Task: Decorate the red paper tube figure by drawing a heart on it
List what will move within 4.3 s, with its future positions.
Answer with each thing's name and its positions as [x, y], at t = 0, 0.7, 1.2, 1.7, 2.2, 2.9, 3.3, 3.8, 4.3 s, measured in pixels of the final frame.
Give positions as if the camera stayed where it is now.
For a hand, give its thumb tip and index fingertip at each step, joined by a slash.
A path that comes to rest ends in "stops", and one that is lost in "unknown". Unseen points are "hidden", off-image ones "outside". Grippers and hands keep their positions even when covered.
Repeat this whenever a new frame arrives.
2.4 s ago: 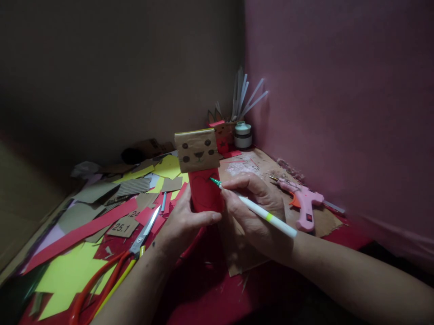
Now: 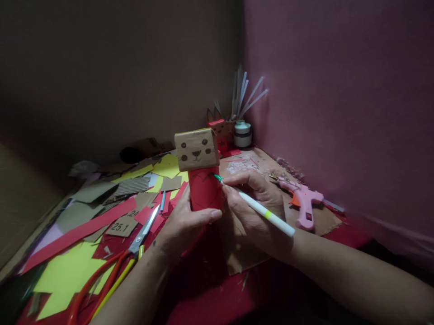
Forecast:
white marker with green tip: [254, 204] [255, 205] [258, 208] [257, 208] [258, 208] [259, 210] [257, 207] [259, 208] [256, 212]
left hand: [227, 210]/[221, 184] [226, 212]/[223, 183] [223, 213]/[221, 187] [224, 211]/[215, 189] [222, 211]/[217, 186] [220, 211]/[217, 188] [222, 211]/[217, 188] [220, 212]/[217, 191] [217, 212]/[213, 197]
right hand: [225, 191]/[224, 188] [225, 192]/[225, 189] [228, 193]/[226, 193] [228, 194]/[227, 196] [226, 195]/[226, 196] [228, 198]/[228, 200] [227, 195]/[225, 198] [225, 195]/[225, 194] [226, 199]/[224, 201]

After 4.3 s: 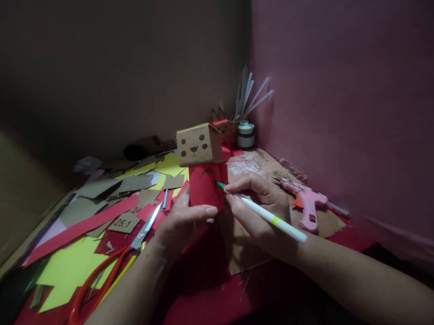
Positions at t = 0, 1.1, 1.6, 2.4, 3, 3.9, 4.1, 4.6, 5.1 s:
red paper tube figure with cardboard head: [203, 167] [204, 167] [204, 168] [205, 172] [206, 173] [183, 165] [194, 174] [192, 179] [193, 179]
white marker with green tip: [261, 211] [262, 209] [265, 212] [259, 210] [258, 211] [259, 172] [247, 212] [245, 220] [245, 221]
left hand: [221, 210]/[217, 195] [222, 209]/[223, 193] [221, 210]/[216, 198] [219, 211]/[218, 193] [215, 214]/[225, 196] [200, 199]/[212, 187] [205, 213]/[215, 197] [203, 225]/[212, 203] [204, 225]/[210, 204]
right hand: [231, 197]/[229, 199] [233, 196]/[229, 199] [234, 200]/[230, 205] [234, 198]/[228, 196] [232, 195]/[224, 194] [233, 160]/[230, 159] [224, 196]/[213, 193] [225, 206]/[213, 202] [222, 207]/[209, 208]

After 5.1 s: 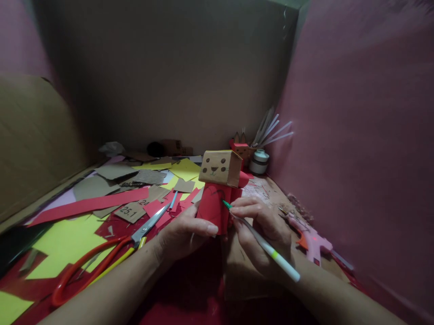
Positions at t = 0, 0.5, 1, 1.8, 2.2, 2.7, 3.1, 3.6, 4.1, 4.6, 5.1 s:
left hand: [218, 233]/[226, 216] [219, 233]/[230, 215] [221, 234]/[227, 208] [224, 232]/[229, 206] [225, 231]/[231, 203] [225, 231]/[228, 206] [224, 232]/[225, 210] [225, 231]/[224, 210] [226, 233]/[225, 210] [225, 232]/[226, 207] [225, 230]/[224, 206]
right hand: [238, 221]/[231, 217] [237, 217]/[232, 212] [239, 217]/[234, 214] [239, 219]/[233, 216] [238, 219]/[231, 219] [238, 220]/[232, 217] [237, 223]/[229, 220] [236, 226]/[225, 222] [237, 221]/[233, 211] [237, 227]/[225, 220] [237, 224]/[224, 221]

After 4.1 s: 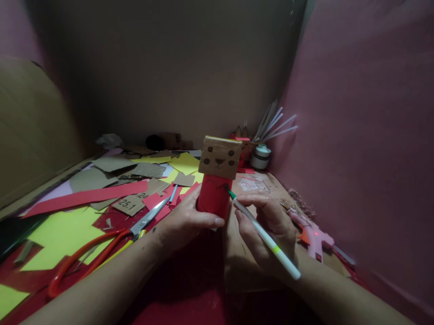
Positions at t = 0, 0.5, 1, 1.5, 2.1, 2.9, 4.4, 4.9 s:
right hand: [239, 214]/[236, 203] [240, 220]/[228, 212] [239, 217]/[227, 213] [238, 218]/[230, 211] [239, 215]/[233, 209] [236, 218]/[228, 214] [240, 216]/[233, 210] [241, 213]/[235, 209]

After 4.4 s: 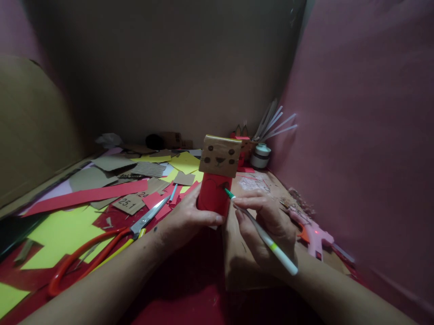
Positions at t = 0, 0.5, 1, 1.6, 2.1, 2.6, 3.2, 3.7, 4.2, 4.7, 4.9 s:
left hand: [229, 221]/[226, 200] [228, 218]/[227, 196] [228, 220]/[228, 197] [227, 220]/[226, 199] [229, 219]/[227, 192] [228, 219]/[226, 189] [227, 220]/[226, 192] [226, 218]/[228, 200] [228, 218]/[229, 199] [227, 217]/[228, 199] [226, 218]/[225, 194]

